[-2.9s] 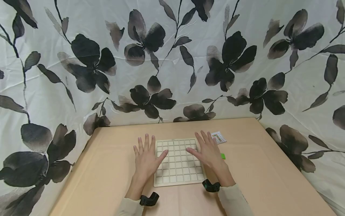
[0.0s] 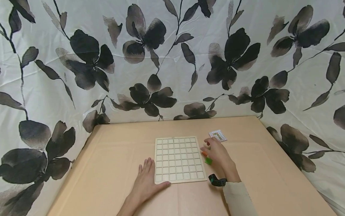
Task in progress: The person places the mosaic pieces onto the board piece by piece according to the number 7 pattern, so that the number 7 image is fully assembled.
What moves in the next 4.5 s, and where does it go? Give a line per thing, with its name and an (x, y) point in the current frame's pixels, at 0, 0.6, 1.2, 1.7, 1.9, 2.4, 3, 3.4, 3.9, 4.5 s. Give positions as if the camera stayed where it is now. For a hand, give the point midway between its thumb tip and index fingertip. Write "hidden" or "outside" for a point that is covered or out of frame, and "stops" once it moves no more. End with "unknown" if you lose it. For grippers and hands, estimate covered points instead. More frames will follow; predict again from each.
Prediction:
orange square mosaic tile: (204, 154) (204, 154) (205, 153) (205, 153) (205, 153) (205, 152) (204, 152) (204, 151) (202, 149) (197, 147)
right hand: (202, 146) (203, 150) (203, 154) (204, 155) (204, 155) (204, 155) (203, 154) (203, 152) (200, 151) (194, 149)

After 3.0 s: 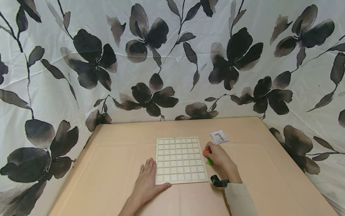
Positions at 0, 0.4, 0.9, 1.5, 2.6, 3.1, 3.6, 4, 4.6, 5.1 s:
orange square mosaic tile: (206, 152) (206, 150) (203, 149) (198, 147) (184, 145) (178, 145) (175, 146) stops
right hand: (204, 154) (204, 152) (201, 150) (196, 148) (183, 145) (178, 145) (174, 145) stops

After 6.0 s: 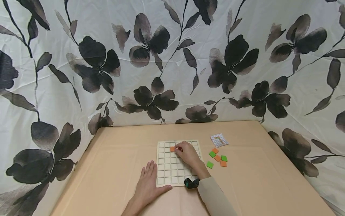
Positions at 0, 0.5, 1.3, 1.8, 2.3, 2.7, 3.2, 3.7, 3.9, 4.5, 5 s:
right hand: (173, 150) (177, 150) (179, 151) (185, 148) (194, 146) (198, 145) (205, 147) (207, 151) (208, 152) (211, 155) (210, 154)

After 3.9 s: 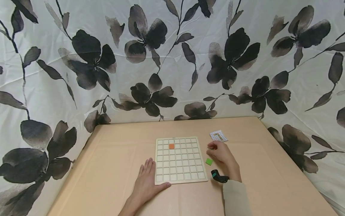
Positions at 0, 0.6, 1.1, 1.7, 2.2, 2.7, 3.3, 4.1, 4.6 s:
green square mosaic tile: hidden (211, 151) (210, 151) (210, 150) (209, 148) (208, 147) (204, 144) (195, 144) (192, 144)
right hand: (207, 150) (210, 152) (209, 152) (208, 151) (208, 150) (207, 148) (204, 145) (195, 145) (191, 145)

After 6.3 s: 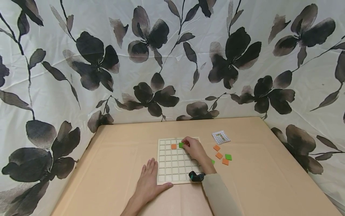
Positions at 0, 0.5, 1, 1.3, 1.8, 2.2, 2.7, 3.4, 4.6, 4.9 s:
right hand: (181, 145) (180, 145) (179, 146) (178, 146) (178, 146) (179, 145) (182, 146) (186, 145) (199, 140) (203, 140)

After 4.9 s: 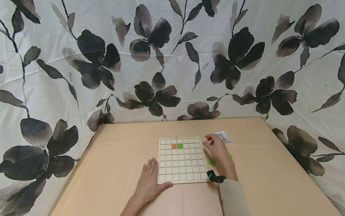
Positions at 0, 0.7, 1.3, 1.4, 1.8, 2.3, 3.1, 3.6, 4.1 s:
right hand: (204, 140) (211, 142) (215, 146) stops

